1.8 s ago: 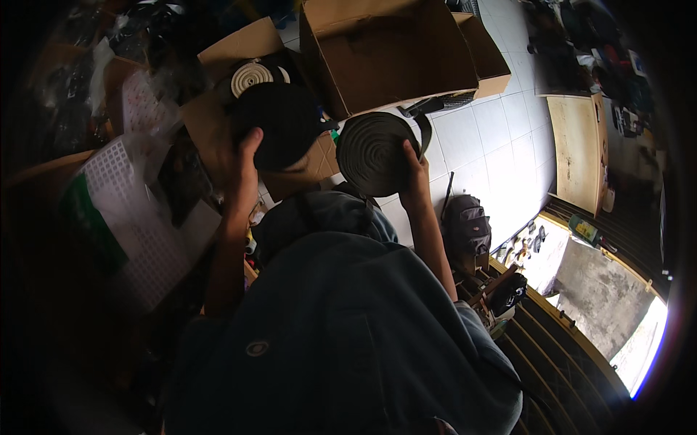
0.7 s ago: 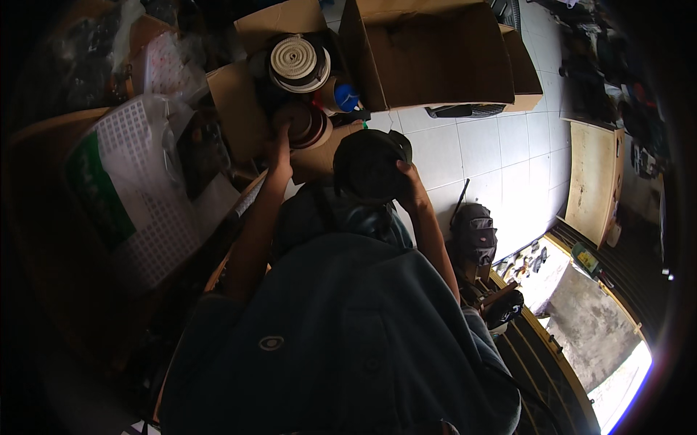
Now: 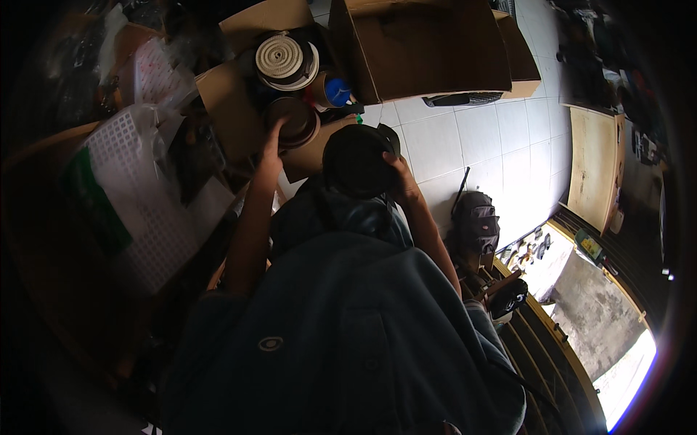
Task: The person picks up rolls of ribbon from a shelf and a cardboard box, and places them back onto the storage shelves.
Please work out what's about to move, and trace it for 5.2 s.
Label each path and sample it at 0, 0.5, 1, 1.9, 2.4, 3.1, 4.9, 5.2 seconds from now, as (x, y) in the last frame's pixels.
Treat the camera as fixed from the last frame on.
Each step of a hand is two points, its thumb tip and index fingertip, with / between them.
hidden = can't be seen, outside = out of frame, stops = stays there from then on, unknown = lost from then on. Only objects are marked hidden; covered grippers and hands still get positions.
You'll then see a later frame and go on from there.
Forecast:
olive green webbing roll: (367, 158) (383, 161) (451, 195) (569, 210) (599, 153) (615, 99) hidden hidden
black webbing roll: (357, 161) (373, 163) (446, 191) (568, 206) (599, 151) (616, 99) hidden hidden
stack of beige and maroon ribbon rolls: (291, 122) (275, 140) (466, 195) (564, 204) (594, 167) (616, 98) hidden hidden
left hand: (285, 126)/(282, 118) (260, 160)/(262, 145) (461, 202)/(457, 169) (578, 208)/(575, 191) (608, 169)/(602, 158) (615, 85)/(611, 83) unknown
right hand: (386, 154)/(374, 148) (405, 159)/(389, 151) (464, 190)/(454, 174) (561, 225)/(556, 208) (592, 185)/(582, 169) (623, 113)/(615, 100) unknown

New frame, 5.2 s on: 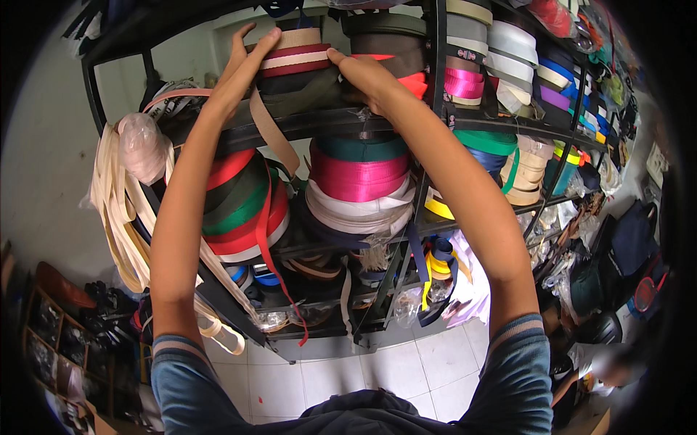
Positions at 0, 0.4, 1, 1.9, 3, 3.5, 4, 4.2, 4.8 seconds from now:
olive green webbing roll: (298, 100) (299, 103) (281, 35) (323, 16) (358, 21) (332, 30) (284, 107) stops
black webbing roll: (296, 80) (289, 84) (269, 22) (307, 8) hidden (308, 16) (276, 85) (277, 87) (285, 84)
stack of beige and maroon ribbon rolls: (292, 52) (288, 52) outside outside hidden outside (270, 52) (276, 53) (281, 55)
left hand: (272, 31)/(256, 35) (278, 116)/(256, 38) (292, 52)/(232, 2) (332, 25)/outside (361, 17)/(354, 2) outside (280, 59)/(240, 55) (288, 62)/(245, 23) (261, 99)/(310, 16)
right hand: (327, 51)/(335, 66) (301, 103)/(325, 74) (285, 29)/outside (331, 32)/outside outside (325, 4)/outside (285, 100)/(312, 74) (298, 105)/(326, 78) (307, 143)/(307, 96)

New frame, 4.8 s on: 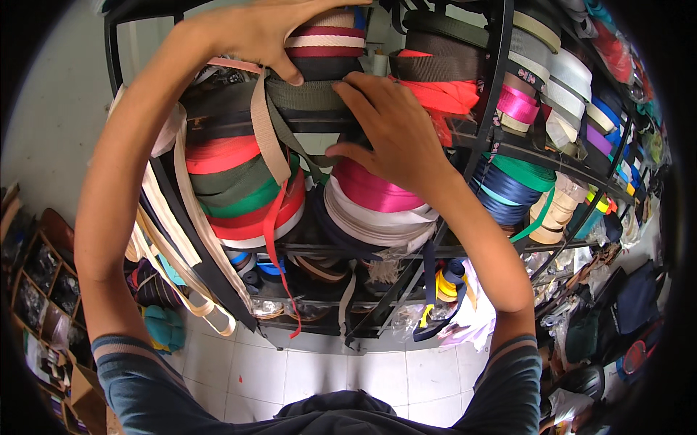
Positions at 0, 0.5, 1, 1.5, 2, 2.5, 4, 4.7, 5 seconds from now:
olive green webbing roll: (314, 96) (314, 95) (315, 96) (323, 97) (303, 95) (333, 101) (411, 342) (379, 275) (365, 305)
black webbing roll: (325, 69) (305, 67) (314, 67) (320, 65) (241, 95) (237, 95) hidden hidden hidden
stack of beige and maroon ribbon rolls: (325, 35) (324, 36) (325, 33) (318, 30) (235, 66) (230, 67) hidden hidden hidden
left hand: (294, 80)/outside (273, 78)/(367, 36) (281, 75)/(372, 28) (312, 84)/outside (230, 103)/(231, 37) (220, 98)/(227, 35) (405, 346)/(406, 314) (314, 295)/(318, 272) (340, 295)/(325, 265)
right hand: (339, 138)/(347, 86) (340, 110)/(332, 76) (351, 111)/(349, 78) (348, 70)/(348, 58) (297, 116)/(289, 73) (385, 113)/(363, 83) (418, 363)/(423, 323) (404, 297)/(416, 272) (382, 316)/(390, 273)

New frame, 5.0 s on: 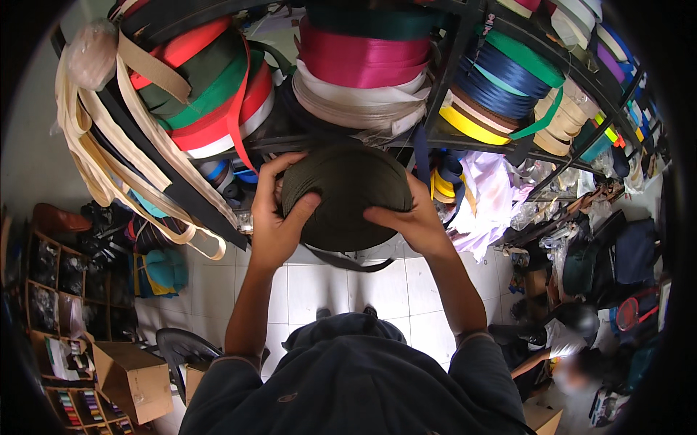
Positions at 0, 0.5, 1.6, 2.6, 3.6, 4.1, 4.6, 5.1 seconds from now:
olive green webbing roll: (346, 198) (350, 147) (365, 28) outside outside hidden hidden hidden
black webbing roll: hidden (179, 7) (179, 7) (179, 7) (179, 7) (179, 7) (170, 13) (197, 8)
left hand: (315, 186)/(294, 152) (316, 167)/(292, 148) (422, 134)/(225, 70) unknown
right hand: (368, 211)/(376, 160) (373, 185)/(385, 157) (434, 50)/(410, 50) outside outside/(447, 4) outside (179, 13)/outside (210, 11)/outside

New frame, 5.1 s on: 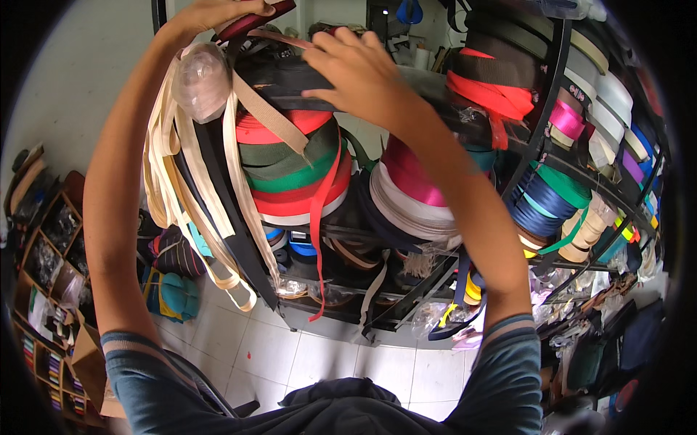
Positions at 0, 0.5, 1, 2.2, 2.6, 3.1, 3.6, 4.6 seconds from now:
black webbing roll: (300, 78) (384, 95) (507, 101) (371, 352) (365, 367) (364, 391) (381, 369) (370, 398)
stack of beige and maroon ribbon rolls: (251, 15) (333, 52) (340, 55) hidden hidden hidden hidden hidden
left hand: (274, 12)/outside (335, 64)/(349, 33) (354, 51)/(359, 11) (371, 350)/(366, 335) (357, 367)/(360, 351) (358, 393)/(372, 378) (376, 375)/(373, 352) (366, 408)/(368, 387)
right hand: (321, 95)/(310, 56) (423, 122)/(405, 82) (544, 119)/(546, 66) (385, 344)/(384, 341) (385, 356)/(388, 352) (391, 392)/(394, 361) (393, 370)/(397, 364) (377, 406)/(384, 390)

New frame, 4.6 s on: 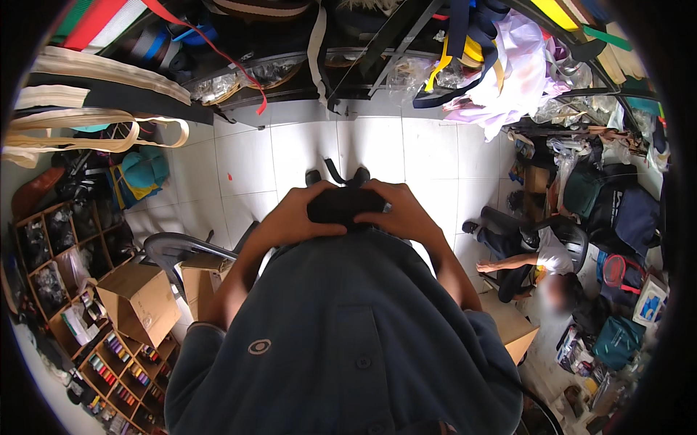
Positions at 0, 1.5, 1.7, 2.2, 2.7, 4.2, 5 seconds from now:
black webbing roll: (346, 207) (361, 154) (345, 161) (307, 134) (333, 135) (379, 89) (450, 85)
left hand: (341, 228)/(339, 192) (359, 169)/(347, 144) (338, 170)/(328, 146) (297, 138)/(287, 117) (327, 143)/(328, 106) (387, 84)/(387, 55) (445, 45)/(438, 39)
right hand: (357, 220)/(362, 193) (383, 152)/(386, 145) (396, 148)/(389, 142) (378, 163)/(371, 157) (337, 142)/(352, 105) (363, 105)/(391, 75) (464, 79)/(471, 69)

